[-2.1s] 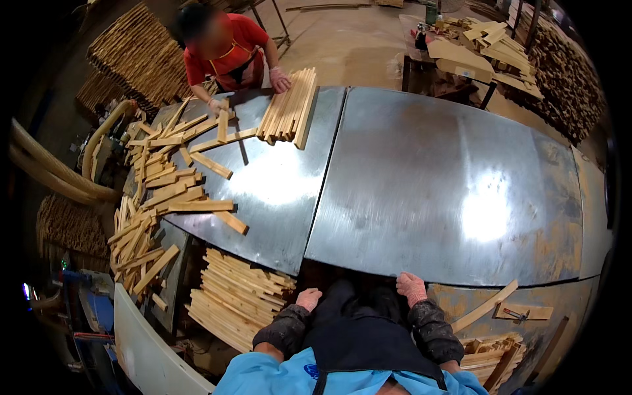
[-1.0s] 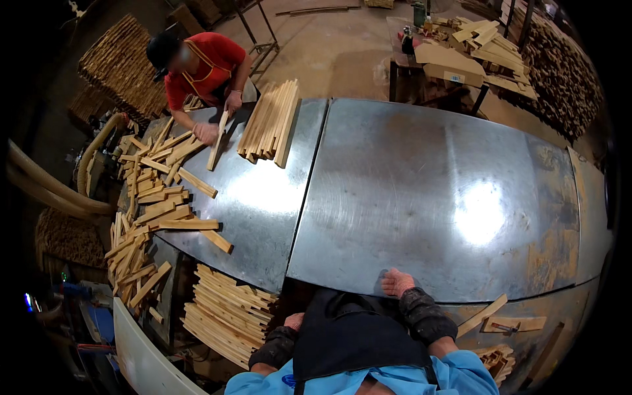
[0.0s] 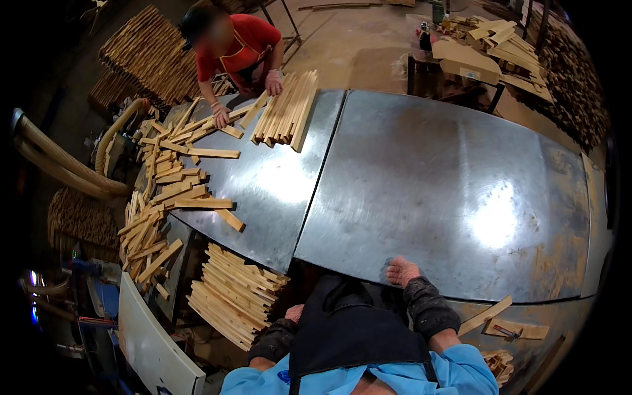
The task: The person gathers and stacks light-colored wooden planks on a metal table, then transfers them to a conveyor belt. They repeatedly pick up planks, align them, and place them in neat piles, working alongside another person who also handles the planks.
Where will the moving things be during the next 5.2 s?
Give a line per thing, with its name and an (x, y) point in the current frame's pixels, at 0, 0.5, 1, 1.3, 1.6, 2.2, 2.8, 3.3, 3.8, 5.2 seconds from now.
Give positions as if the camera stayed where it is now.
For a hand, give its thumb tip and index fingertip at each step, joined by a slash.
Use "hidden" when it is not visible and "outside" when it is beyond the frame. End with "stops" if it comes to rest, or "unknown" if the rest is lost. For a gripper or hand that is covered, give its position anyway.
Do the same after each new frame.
left hand: (310, 313)/(312, 305) (312, 310)/(313, 303) (311, 288)/(312, 286) (310, 288)/(313, 288) (312, 285)/(315, 283) (352, 265)/(352, 263) (376, 268)/(375, 266) (371, 267)/(368, 264) (325, 269)/(323, 274) (313, 291)/(313, 291)
right hand: (397, 255)/(390, 262) (402, 255)/(394, 263) (404, 257)/(400, 267) (397, 264)/(399, 271) (393, 271)/(391, 276) (385, 275)/(378, 282) (402, 277)/(394, 286) (402, 281)/(393, 290) (408, 297)/(403, 298) (422, 295)/(416, 300)

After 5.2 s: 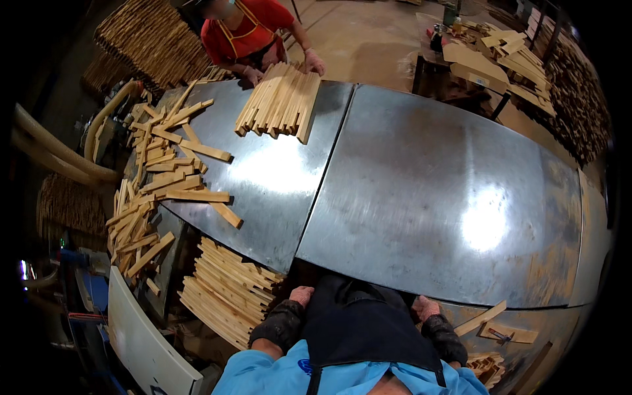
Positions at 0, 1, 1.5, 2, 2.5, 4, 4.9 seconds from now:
bundle of light wooden planks: (279, 101) (333, 204) (336, 203) (335, 203) (357, 216) (368, 226) (369, 224)
left hand: (313, 290)/(312, 289) (281, 297)/(281, 294) (282, 224)/(272, 219) (296, 205)/(293, 202) (321, 228)/(320, 215) (328, 243)/(324, 232) (302, 259)/(295, 253)
right hand: (421, 296)/(414, 301) (380, 252)/(392, 243) (370, 247)/(381, 240) (371, 228)/(383, 224) (399, 242)/(411, 242) (409, 265)/(426, 264) (313, 287)/(316, 289)

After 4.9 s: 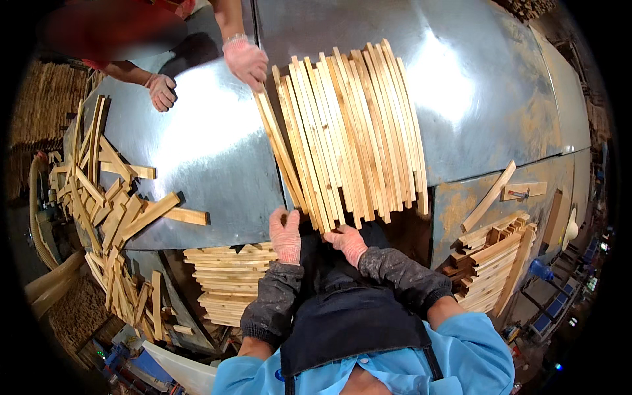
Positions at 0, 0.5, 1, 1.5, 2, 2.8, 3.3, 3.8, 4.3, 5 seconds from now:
single wooden plank: (304, 158) (307, 159) (323, 186) (396, 179) (432, 195) (284, 264) hidden hidden hidden hidden
left hand: (294, 213)/(282, 210) (301, 181)/(286, 173) (314, 138)/(289, 135) (426, 179)/(408, 164) (471, 231)/(466, 191) (349, 258)/(347, 251) (145, 344)/(140, 329) (282, 253)/(285, 252) (297, 272)/(297, 267) (306, 266)/(304, 259)
right hand: (326, 235)/(328, 234) (324, 245)/(327, 233) (354, 276)/(351, 247) (407, 242)/(408, 221) (412, 238)/(411, 218) (383, 252)/(369, 228) (361, 265)/(356, 239) (372, 262)/(375, 242) (359, 262)/(362, 243) (376, 257)/(379, 238)

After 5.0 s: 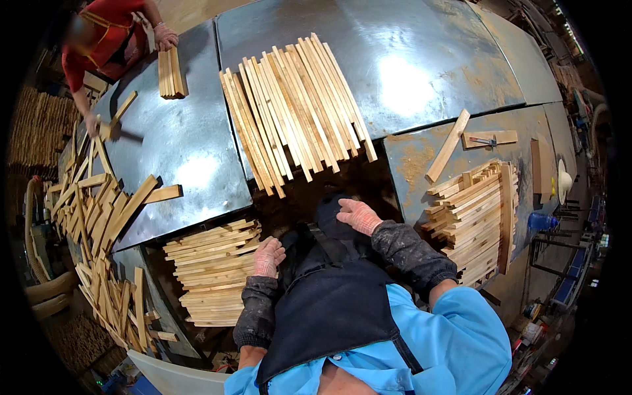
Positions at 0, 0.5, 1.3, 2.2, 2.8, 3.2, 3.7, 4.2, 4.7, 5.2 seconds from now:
bundle of light wooden planks: (294, 111) (294, 111) (292, 113) (296, 110) (289, 123) (245, 211) outside outside outside outside
left hand: (273, 240)/(273, 237) (273, 221)/(270, 220) (239, 148)/(223, 147) (262, 139)/(253, 137) (267, 168)/(243, 168) (260, 279)/(221, 270) outside outside outside outside
right hand: (339, 217)/(342, 202) (363, 178)/(366, 167) (350, 95)/(359, 83) (336, 99)/(340, 94) (339, 103)/(336, 99) (305, 139)/(286, 129) (258, 373)/(233, 354) (249, 392)/(240, 385) (219, 391)/(210, 382) outside

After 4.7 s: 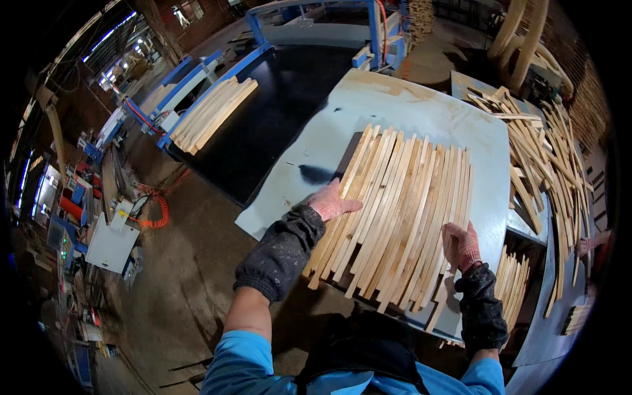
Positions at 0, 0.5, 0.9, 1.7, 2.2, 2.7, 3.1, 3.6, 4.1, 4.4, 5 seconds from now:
bundle of light wooden planks: (395, 217) (295, 148) (240, 120) (249, 120) (237, 114) (236, 113) (234, 108) (234, 108) (245, 120) (251, 121) (251, 121)
single wooden plank: hidden hidden hidden hidden hidden (293, 124) (289, 121) (271, 111) (253, 109) (253, 128) (249, 125)
left hand: (360, 206)/(341, 185) (284, 150)/(267, 136) (242, 125)/(233, 114) (237, 125)/(228, 113) (232, 128)/(232, 116) (232, 130)/(232, 116) (259, 137)/(271, 128) (257, 140)/(270, 130) (240, 145)/(249, 128) (225, 160)/(243, 153) (216, 154)/(225, 139)
right hand: (452, 225)/(456, 216) (352, 159)/(361, 156) (285, 128)/(296, 127) (276, 134)/(297, 142) (278, 134)/(297, 137) (282, 134)/(297, 139) (285, 131)/(290, 141) (284, 134)/(294, 139) (279, 128)/(297, 126) (271, 99)/(277, 100) (262, 110)/(270, 99)

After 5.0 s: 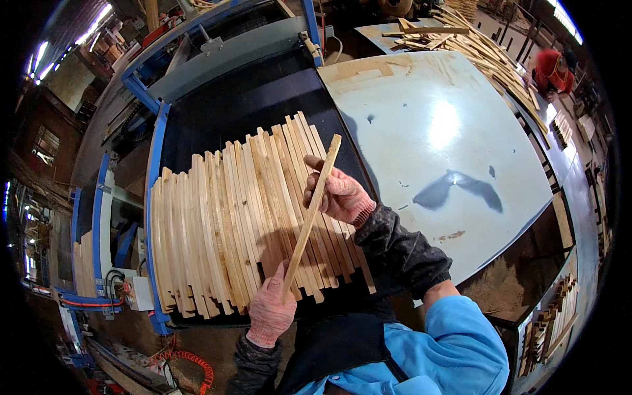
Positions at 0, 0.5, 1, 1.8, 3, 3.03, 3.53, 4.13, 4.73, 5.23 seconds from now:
single wooden plank: (312, 215) (314, 252) (397, 88) hidden hidden hidden hidden hidden hidden hidden
single wooden plank: hidden hidden hidden (242, 221) (248, 213) (247, 213) (231, 185) (235, 201) (298, 231) (417, 75)
left hand: (288, 290)/(283, 262) (252, 278)/(249, 257) (250, 251)/(240, 230) (243, 269)/(227, 249) (282, 266)/(256, 241) (283, 266)/(256, 241) (267, 256)/(249, 236) (265, 249)/(252, 233) (263, 257)/(254, 245) (259, 216)/(242, 185)
right hand: (329, 180)/(308, 159) (376, 243)/(367, 231) (430, 61)/(425, 66) (343, 160)/(351, 147) (232, 146)/(237, 138) (231, 146)/(237, 138) (202, 118)/(199, 107) (229, 167)/(205, 128) (348, 220)/(341, 205) (437, 129)/(430, 140)

